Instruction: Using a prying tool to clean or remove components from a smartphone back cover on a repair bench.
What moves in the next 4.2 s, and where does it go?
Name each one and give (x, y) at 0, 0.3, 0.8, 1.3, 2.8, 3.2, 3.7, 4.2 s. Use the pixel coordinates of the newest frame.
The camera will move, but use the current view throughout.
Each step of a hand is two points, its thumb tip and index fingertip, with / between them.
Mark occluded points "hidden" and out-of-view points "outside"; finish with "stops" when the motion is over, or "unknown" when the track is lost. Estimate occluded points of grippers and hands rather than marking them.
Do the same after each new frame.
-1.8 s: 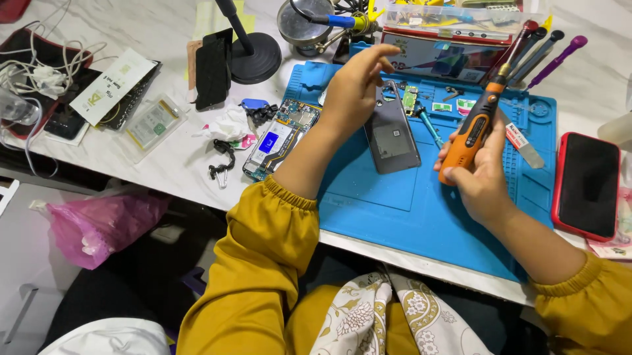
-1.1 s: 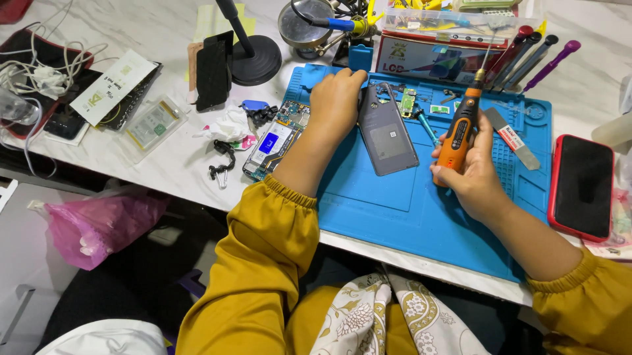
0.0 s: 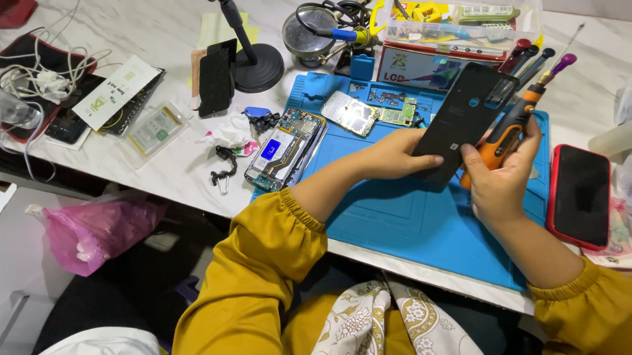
orange and black rotary tool: (508, 133) (479, 137) (447, 149) (442, 152) stops
dark grey phone back cover: (464, 122) (414, 64) (375, 51) (367, 50) (361, 47) stops
left hand: (440, 161)/(449, 150) (424, 107)/(421, 99) (403, 79)/(396, 77) (398, 76)/(393, 79) (394, 71)/(389, 76) stops
right hand: (467, 146)/(522, 115) (463, 145)/(488, 112) (439, 159)/(447, 122) (435, 163)/(442, 126) stops

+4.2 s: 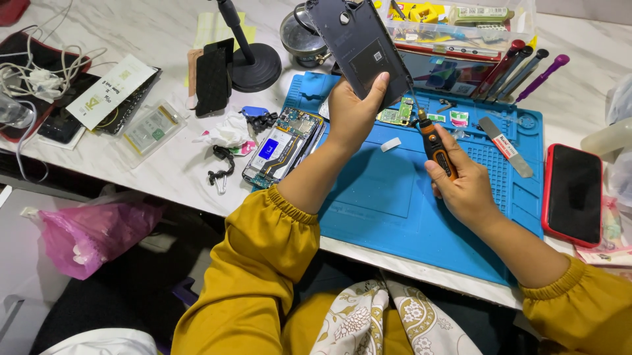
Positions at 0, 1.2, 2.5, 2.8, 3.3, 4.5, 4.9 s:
orange and black rotary tool: (436, 151) (438, 152) (437, 152) (436, 153) (436, 154) (425, 164) (325, 291)
dark grey phone back cover: (359, 47) (357, 46) (353, 42) (352, 43) (353, 44) (337, 40) (349, 51)
left hand: (391, 73)/(385, 78) (383, 74)/(383, 68) (380, 72)/(373, 66) (378, 71)/(374, 65) (378, 72)/(373, 68) (365, 65)/(364, 59) (374, 75)/(369, 69)
right hand: (431, 163)/(435, 128) (430, 164)/(440, 125) (429, 166)/(439, 126) (428, 167)/(438, 126) (428, 168)/(438, 127) (421, 179)/(424, 138) (314, 280)/(278, 304)

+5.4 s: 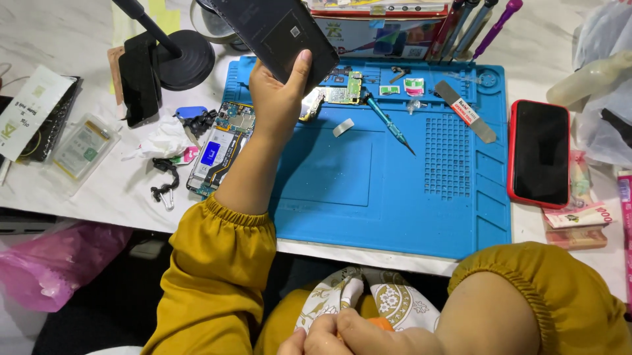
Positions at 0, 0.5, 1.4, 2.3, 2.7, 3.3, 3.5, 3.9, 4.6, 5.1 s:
orange and black rotary tool: (375, 326) (287, 316) (389, 126) stops
dark grey phone back cover: (274, 29) (251, 17) (273, 17) (274, 14) (275, 14) (280, 16) (277, 14) stops
left hand: (308, 55)/(302, 47) (297, 49)/(287, 38) (314, 51)/(311, 51) (312, 49)/(311, 48) (313, 49)/(311, 45) (316, 51)/(314, 49) (315, 49)/(312, 47) (314, 48)/(310, 43) stops
right hand: (290, 324)/(301, 316) (282, 312)/(245, 352) (382, 143)/(386, 94) (383, 143)/(386, 95) (384, 143)/(386, 94) (380, 149)/(380, 101) (381, 144)/(383, 97) stops

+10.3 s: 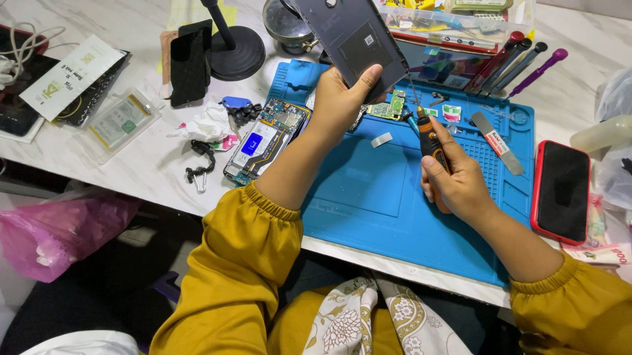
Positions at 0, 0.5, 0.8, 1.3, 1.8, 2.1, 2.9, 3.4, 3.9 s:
dark grey phone back cover: (351, 36) (351, 37) (351, 38) (408, 72) (358, 42) stops
left hand: (379, 69)/(382, 67) (379, 70)/(381, 65) (381, 72)/(381, 66) (412, 118)/(408, 116) (384, 70)/(385, 73) (383, 69)/(384, 68) (381, 75)/(381, 69) stops

